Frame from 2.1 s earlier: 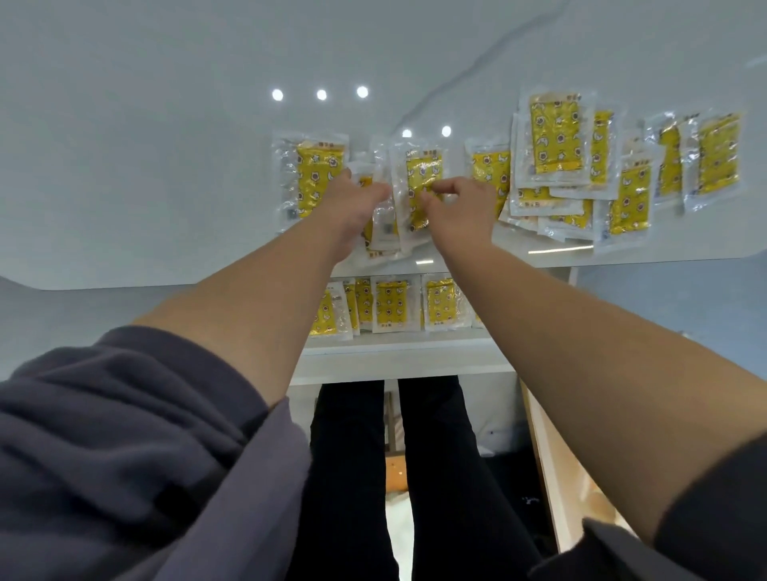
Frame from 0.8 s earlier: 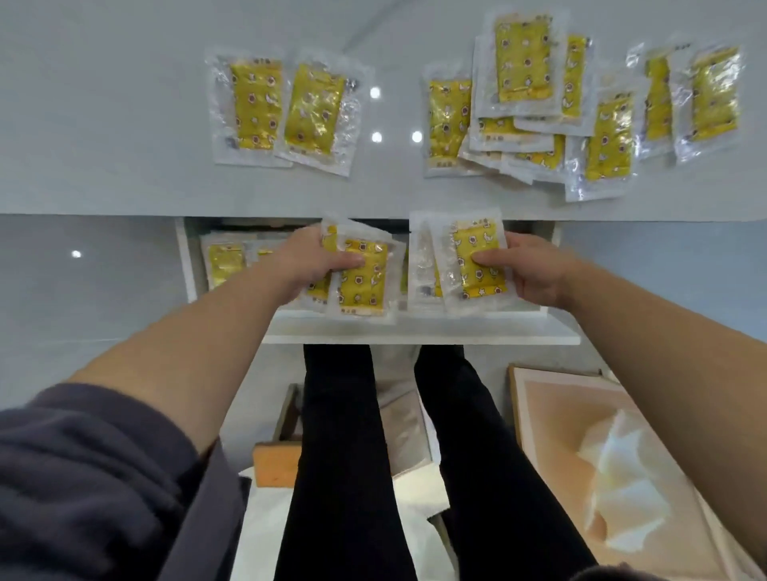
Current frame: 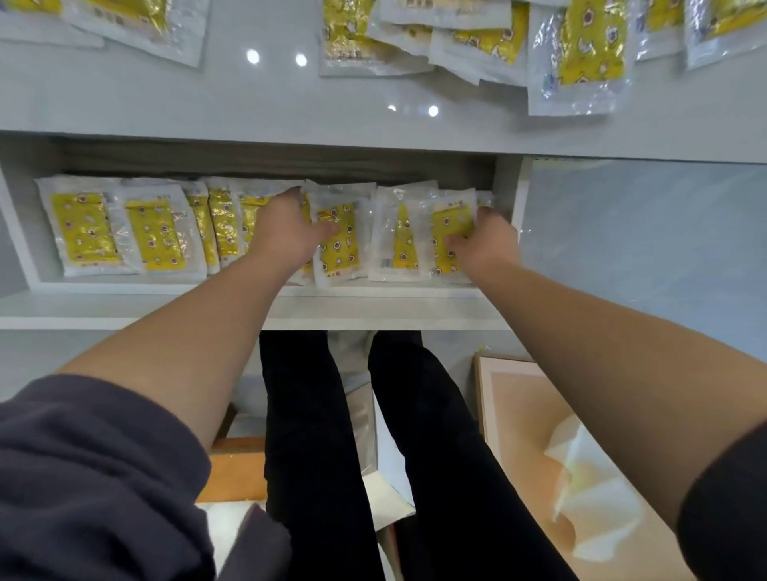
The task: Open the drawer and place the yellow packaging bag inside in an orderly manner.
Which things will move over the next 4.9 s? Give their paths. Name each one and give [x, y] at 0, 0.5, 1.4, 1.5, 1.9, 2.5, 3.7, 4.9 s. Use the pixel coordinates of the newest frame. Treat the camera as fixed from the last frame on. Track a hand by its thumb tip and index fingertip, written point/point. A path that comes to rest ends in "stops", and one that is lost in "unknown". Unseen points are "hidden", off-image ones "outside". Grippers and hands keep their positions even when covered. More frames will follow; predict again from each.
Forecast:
yellow packet in clear wrapper: [338, 237] [322, 234] [320, 230] [327, 233] [368, 235] [339, 233] hidden hidden
yellow packet in clear wrapper: [404, 235] [408, 234] [388, 222] [427, 228] [444, 235] [444, 241] [451, 233] [451, 233]
yellow packet in clear wrapper: [42, 12] [42, 12] [42, 12] [42, 12] [42, 12] [42, 12] [42, 12] outside
yellow packet in clear wrapper: [138, 17] [138, 17] [138, 17] [138, 17] [138, 17] [138, 17] [138, 17] outside
left hand: [338, 215]/[300, 185] [322, 212]/[278, 184] [332, 189]/[323, 190] [344, 199]/[325, 190] [342, 204]/[333, 192] [349, 191]/[351, 167] [261, 223]/[267, 174] outside
right hand: [453, 234]/[465, 229] [466, 223]/[456, 195] [401, 211]/[402, 204] [438, 219]/[441, 213] [456, 217]/[461, 169] [410, 218]/[414, 171] [299, 234]/[291, 187] outside

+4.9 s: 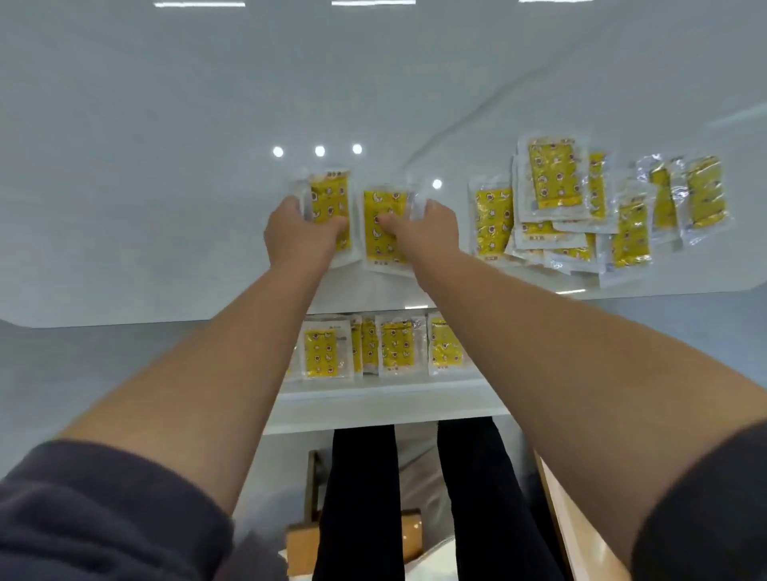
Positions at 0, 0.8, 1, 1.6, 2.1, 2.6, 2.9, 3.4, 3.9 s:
yellow packet in clear wrapper: [328, 213] [566, 198] [559, 200] [573, 207] [443, 364] [395, 347] [373, 355] [292, 347] [295, 352]
yellow packet in clear wrapper: [387, 225] [695, 208] [684, 214] [695, 222] [710, 337] [473, 347] [474, 348] [361, 349] [359, 352]
yellow packet in clear wrapper: [555, 175] [555, 175] [564, 153] [606, 189] [480, 356] [423, 342] [406, 347] hidden hidden
yellow packet in clear wrapper: [705, 193] [705, 193] [680, 173] [689, 184] [648, 326] [457, 340] [450, 344] [465, 328] [465, 328]
left hand: [344, 216]/[322, 219] [586, 190]/[549, 190] [577, 189]/[537, 189] [596, 197]/[565, 200] [463, 358]/[422, 345] [398, 341]/[368, 327] [373, 351]/[351, 341] [277, 336]/[260, 343] [316, 349]/[318, 308]
right hand: [377, 213]/[399, 216] [701, 198]/[709, 190] [696, 204]/[701, 202] [693, 207]/[710, 198] [715, 321]/[717, 322] [483, 332]/[486, 324] [483, 336]/[486, 337] [366, 342]/[376, 336] [358, 348]/[346, 306]

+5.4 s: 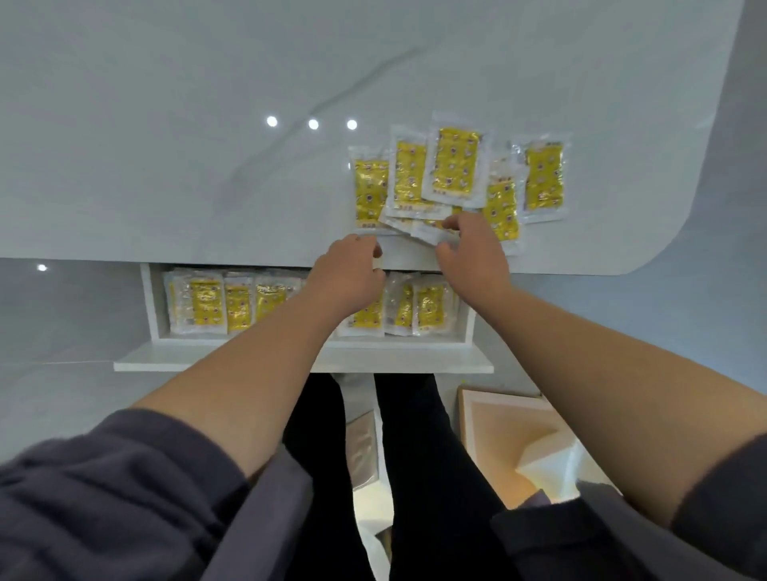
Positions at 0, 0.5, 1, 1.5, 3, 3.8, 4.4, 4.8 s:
yellow packet in clear wrapper: [457, 162] [457, 159] [444, 156] [427, 145] [328, 316] [343, 300] [341, 313] [351, 310]
yellow packet in clear wrapper: [411, 175] [411, 175] [406, 148] [400, 135] [303, 305] [317, 289] [313, 298] [292, 306]
yellow packet in clear wrapper: [501, 210] [500, 205] [513, 200] [558, 191] [380, 310] [378, 299] [382, 311] [393, 305]
yellow packet in clear wrapper: hidden hidden hidden [541, 204] [371, 325] [377, 313] [409, 330] [431, 314]
left hand: [378, 265]/[377, 249] [455, 168]/[384, 144] [440, 166]/[394, 154] [400, 156]/[387, 149] [327, 306]/[326, 297] [334, 299]/[320, 289] [331, 313]/[309, 317] [303, 289]/[288, 285]
right hand: [446, 240]/[445, 221] [477, 208]/[520, 199] [503, 205]/[517, 210] [546, 199]/[554, 195] [380, 311]/[381, 294] [381, 294]/[392, 288] [394, 312]/[424, 296] [440, 310]/[447, 298]

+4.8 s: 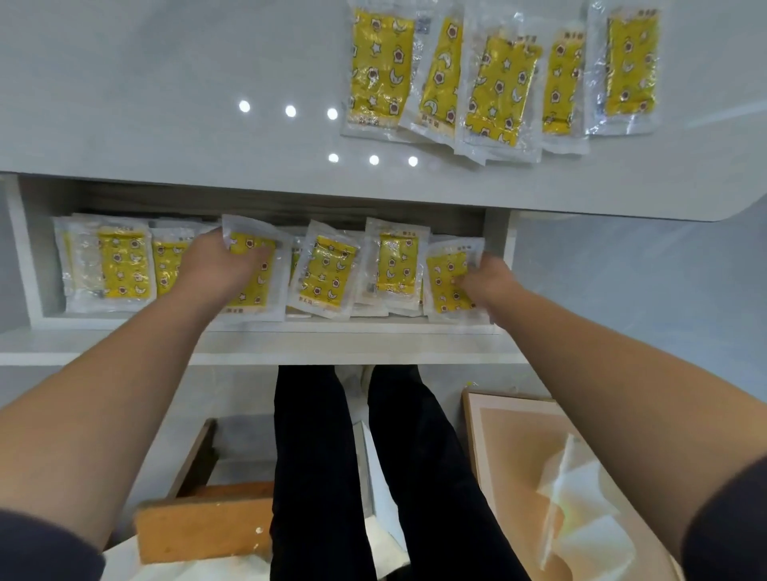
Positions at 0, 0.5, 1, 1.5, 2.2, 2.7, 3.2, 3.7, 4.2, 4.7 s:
yellow packet in clear wrapper: [327, 271] [327, 271] [327, 271] [327, 246] hidden hidden hidden hidden hidden hidden
yellow packet in clear wrapper: [252, 268] [308, 269] [436, 275] [441, 280] [399, 277] stops
yellow packet in clear wrapper: [441, 74] [441, 74] [441, 74] [441, 74] [441, 74] [441, 74] [441, 74] [441, 74] [441, 74] [457, 43]
left hand: [267, 241]/[246, 239] [305, 233]/[287, 226] [424, 242]/[424, 237] [393, 274]/[401, 231] [335, 296]/[333, 222] [370, 265]/[361, 210] [394, 254]/[381, 238] [403, 257]/[387, 240] [432, 168]/[431, 160] [476, 74]/[451, 80]
right hand: [461, 280]/[467, 267] [449, 281]/[438, 230] [462, 252]/[458, 253] [437, 279]/[419, 231] [399, 293]/[382, 224] [392, 264]/[406, 213] [415, 255]/[426, 245] [419, 247]/[428, 240] [509, 187]/[496, 183] [489, 87]/[540, 89]

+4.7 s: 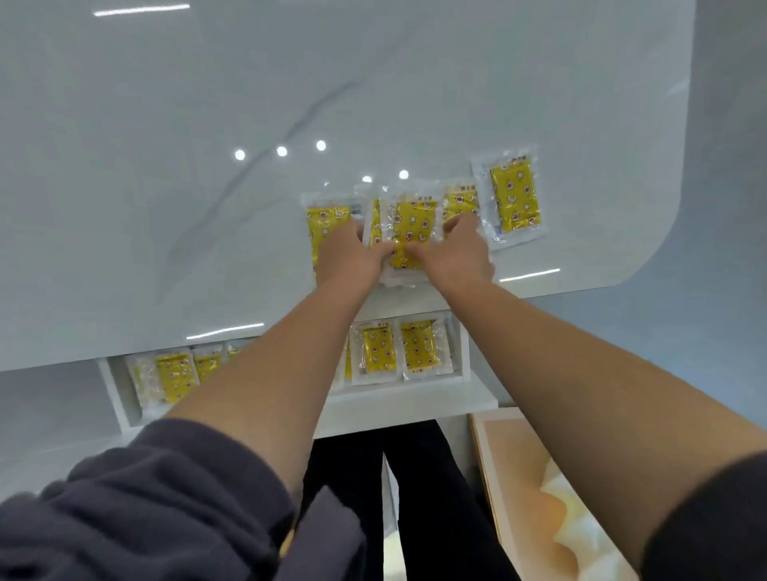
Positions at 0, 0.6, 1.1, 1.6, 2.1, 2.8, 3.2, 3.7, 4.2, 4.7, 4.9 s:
yellow packet in clear wrapper: [413, 232] [330, 228] [288, 256] [280, 298] [204, 401] [186, 381] [131, 434] [120, 473] [159, 379] stops
yellow packet in clear wrapper: [376, 223] [347, 251] [309, 270] [317, 306] [257, 392] [224, 374] [211, 381] [192, 392] [192, 392] [201, 381] [206, 378]
yellow packet in clear wrapper: [328, 230] [394, 223] [381, 235] [402, 271] [354, 362] [294, 369] [236, 426] [264, 450] [302, 365] [291, 368] [288, 368]
yellow packet in clear wrapper: hidden hidden [349, 228] [354, 275] [311, 381] [252, 371] stops
left hand: [394, 238]/[377, 245] [331, 232]/[313, 232] [291, 259]/[276, 255] [288, 308]/[283, 304] [205, 412]/[188, 398] [173, 400]/[150, 372] [127, 446]/[124, 438] [97, 486]/[110, 476] [135, 391]/[123, 375] [214, 387]/[188, 325] [208, 391]/[186, 335]
right hand: [407, 239]/[447, 227] [362, 230]/[418, 218] [354, 236]/[408, 222] [365, 270]/[407, 249] [330, 371]/[333, 358] [285, 370]/[313, 354] [236, 422]/[235, 425] [285, 449]/[280, 450] [324, 368]/[323, 370] [249, 379]/[238, 326] [260, 382]/[234, 326]

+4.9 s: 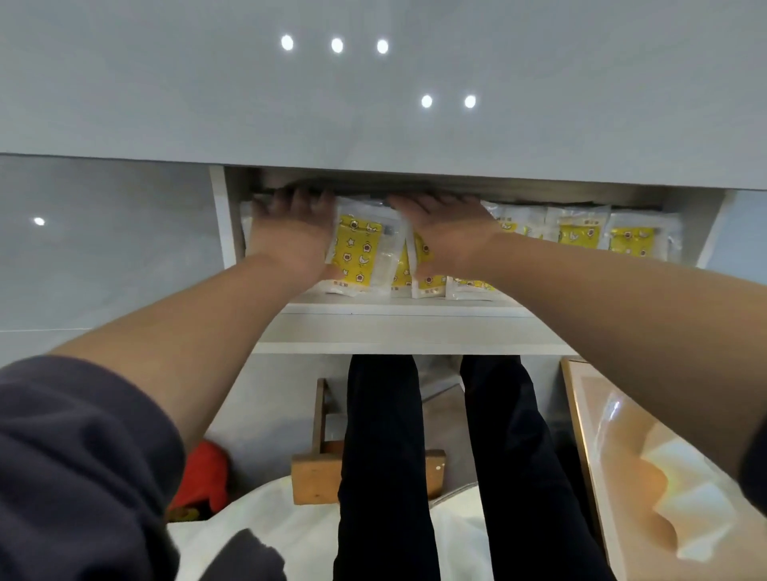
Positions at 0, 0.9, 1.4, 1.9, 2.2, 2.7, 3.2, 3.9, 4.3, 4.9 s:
yellow packet in clear wrapper: [358, 252] [355, 250] [347, 240] stops
yellow packet in clear wrapper: [473, 258] [476, 259] [489, 258] [489, 258] [489, 258] [499, 250] [502, 255] [513, 252] hidden hidden
left hand: [343, 274]/[322, 193] [348, 236]/[320, 174] [422, 263]/[430, 187] [430, 269]/[441, 204] [435, 269]/[434, 208] [508, 279]/[513, 207] [505, 276]/[517, 191] [503, 279]/[517, 191] [661, 272]/[646, 235] outside
right hand: [416, 274]/[393, 191] [436, 242]/[452, 181] [459, 261]/[456, 199] [466, 269]/[455, 216] [466, 271]/[454, 218] [542, 272]/[537, 208] [551, 259]/[552, 197] [568, 253]/[567, 194] [738, 235]/[704, 219] outside

